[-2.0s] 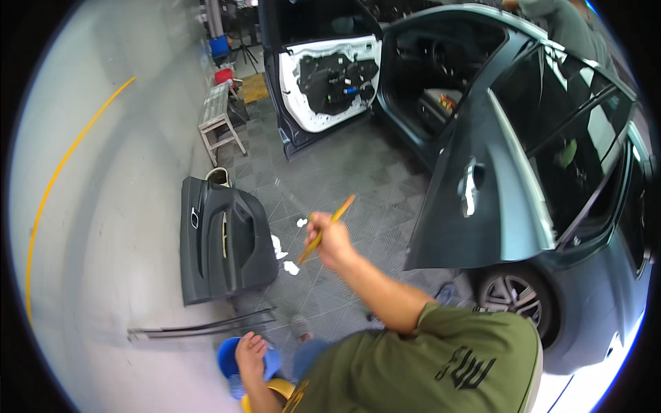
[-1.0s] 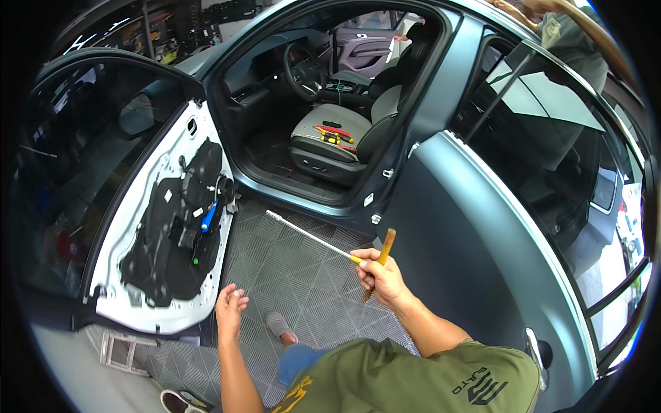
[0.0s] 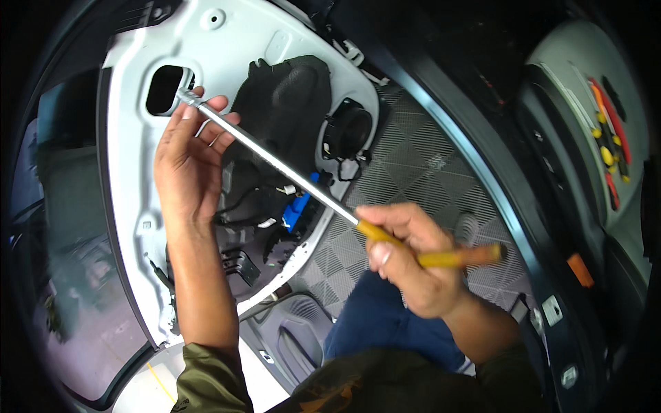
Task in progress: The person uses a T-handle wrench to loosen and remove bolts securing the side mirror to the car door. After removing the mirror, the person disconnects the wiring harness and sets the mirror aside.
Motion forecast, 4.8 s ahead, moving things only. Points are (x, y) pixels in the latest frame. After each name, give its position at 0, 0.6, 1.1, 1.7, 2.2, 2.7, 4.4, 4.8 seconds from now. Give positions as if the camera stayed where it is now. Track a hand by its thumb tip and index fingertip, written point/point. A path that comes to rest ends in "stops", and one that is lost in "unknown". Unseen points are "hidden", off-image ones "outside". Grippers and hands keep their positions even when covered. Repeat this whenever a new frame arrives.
T-handle socket wrench with yellow grip: (325, 199) (287, 130) (286, 126) (280, 127) (238, 114) (173, 151) (163, 158) (179, 140)
left hand: (189, 109)/(207, 92) (213, 91)/(213, 77) (211, 88)/(207, 73) (204, 94)/(207, 76) (175, 75)/(176, 72) (132, 94)/(137, 90) (139, 125)/(148, 111) (147, 108)/(149, 108)
right hand: (377, 249)/(363, 213) (319, 151)/(308, 131) (310, 133)/(297, 120) (307, 131)/(292, 117) (274, 129)/(261, 115) (213, 160)/(213, 170) (217, 239)/(167, 177) (187, 168)/(213, 168)

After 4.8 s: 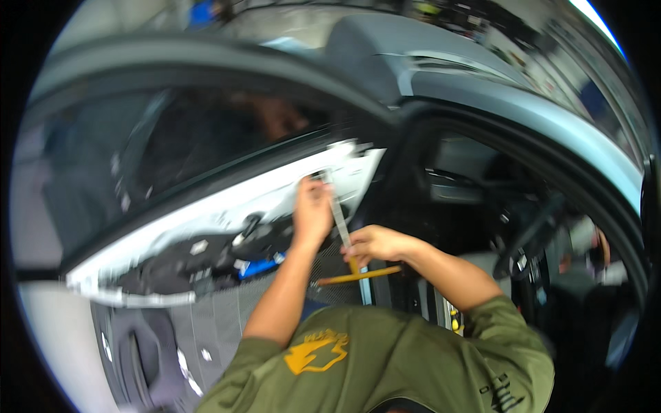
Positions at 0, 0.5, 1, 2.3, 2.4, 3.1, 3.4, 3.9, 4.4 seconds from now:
T-handle socket wrench with yellow grip: (344, 232) (354, 211) (335, 229) (341, 234) (342, 231) (335, 221) (333, 218) (334, 221) (334, 226)
left hand: (328, 189)/(316, 179) (332, 147)/(338, 153) (314, 171)/(317, 168) (309, 172)/(312, 166) (308, 172)/(310, 166) (311, 174)/(315, 166) stops
right hand: (349, 251)/(343, 252) (353, 231)/(353, 232) (338, 242)/(341, 248) (341, 232)/(341, 237) (340, 231)/(340, 237) (335, 230)/(336, 231) (334, 224)/(327, 224) (332, 221)/(329, 222) (328, 219)/(328, 222)

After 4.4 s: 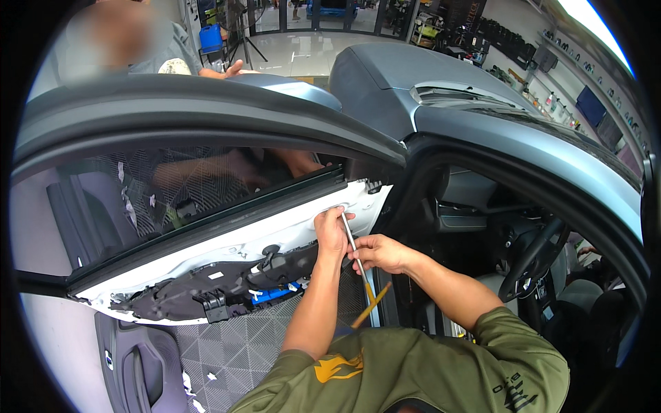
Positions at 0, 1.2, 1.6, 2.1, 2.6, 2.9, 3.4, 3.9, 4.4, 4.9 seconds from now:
T-handle socket wrench with yellow grip: (357, 258) (358, 256) (359, 249) (366, 249) (362, 250) (372, 250) (394, 286) (373, 283) (363, 285) (355, 271)
left hand: (337, 207)/(344, 204) (339, 203)/(345, 202) (341, 199)/(345, 199) (342, 198)/(346, 198) (341, 202)/(342, 196) (342, 206)/(340, 205) (352, 255)/(358, 252) (350, 235)/(355, 246) (355, 239)/(355, 233) (352, 235)/(351, 230)
right hand: (352, 252)/(351, 254) (356, 245)/(355, 248) (355, 242)/(353, 248) (357, 239)/(354, 243) (358, 247)/(356, 254) (373, 257)/(373, 265) (398, 290)/(395, 293) (386, 343)/(384, 309) (370, 299)/(371, 289) (368, 281)/(363, 276)

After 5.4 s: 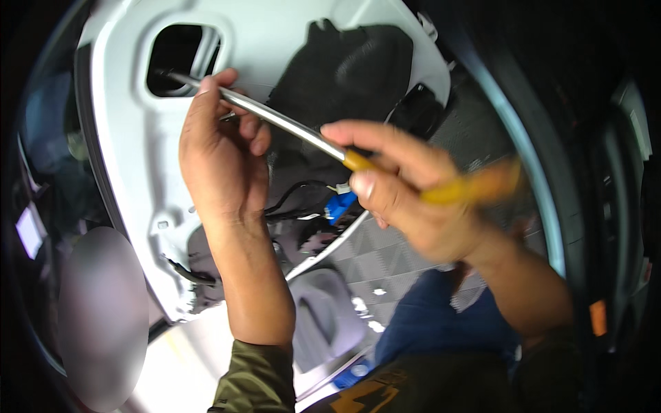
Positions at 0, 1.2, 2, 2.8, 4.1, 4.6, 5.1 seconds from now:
T-handle socket wrench with yellow grip: (330, 148) (179, 244) (143, 264) (152, 233) (206, 251) (179, 244) (174, 232)
left hand: (211, 82)/(240, 75) (143, 187)/(174, 189) (89, 182)/(104, 160) (93, 105)/(131, 133) (106, 115)/(149, 130) (98, 116)/(141, 129) (96, 108)/(138, 123)
right hand: (359, 181)/(340, 143) (268, 403)/(203, 247) (183, 312)/(208, 302) (168, 288)/(190, 276) (188, 240)/(209, 223) (153, 239)/(180, 228) (140, 222)/(168, 207)

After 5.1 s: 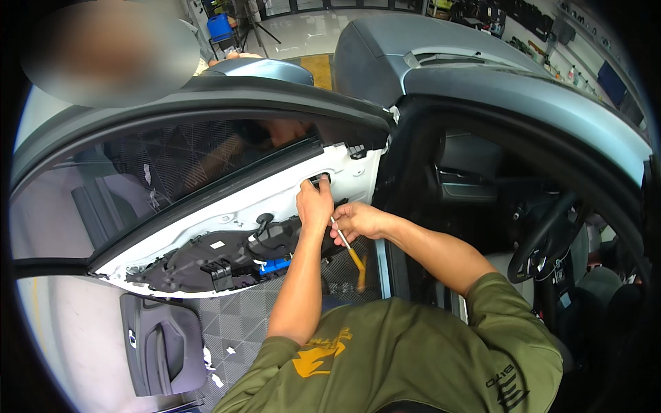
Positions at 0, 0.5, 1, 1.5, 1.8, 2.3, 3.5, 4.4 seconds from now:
T-handle socket wrench with yellow grip: (340, 232) (340, 230) (346, 220) (349, 225) (362, 224) (348, 227) (312, 229) (322, 234)
left hand: (325, 176)/(313, 185) (331, 175)/(317, 185) (345, 229)/(337, 224) (357, 235)/(356, 236) (366, 233)/(362, 228) (350, 228)/(353, 230) (316, 237)/(322, 237) (330, 241)/(329, 244)
right hand: (333, 225)/(332, 225) (336, 219)/(330, 221) (334, 211)/(343, 211) (339, 210)/(338, 217) (354, 201)/(349, 205) (330, 184)/(330, 182) (304, 179)/(300, 178) (314, 183)/(302, 181)

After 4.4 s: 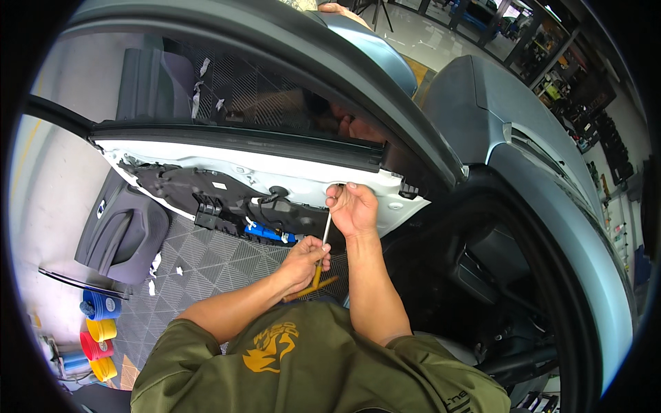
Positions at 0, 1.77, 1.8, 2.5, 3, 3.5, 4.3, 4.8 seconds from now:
T-handle socket wrench with yellow grip: (325, 237) (322, 233) (324, 232) (321, 231) (286, 278) (181, 318) (280, 343) (371, 322)
left hand: (328, 246)/(325, 248) (325, 237)/(326, 245) (325, 236)/(326, 245) (320, 237)/(320, 242) (286, 286)/(286, 292) (194, 315)/(203, 324) (263, 313)/(276, 309) (316, 288)/(329, 286)
right hand: (352, 184)/(341, 174) (343, 179)/(337, 179) (343, 179)/(337, 179) (342, 179)/(337, 178) (334, 223)/(333, 218) (196, 339)/(194, 333) (281, 360)/(287, 356) (384, 354)/(380, 343)

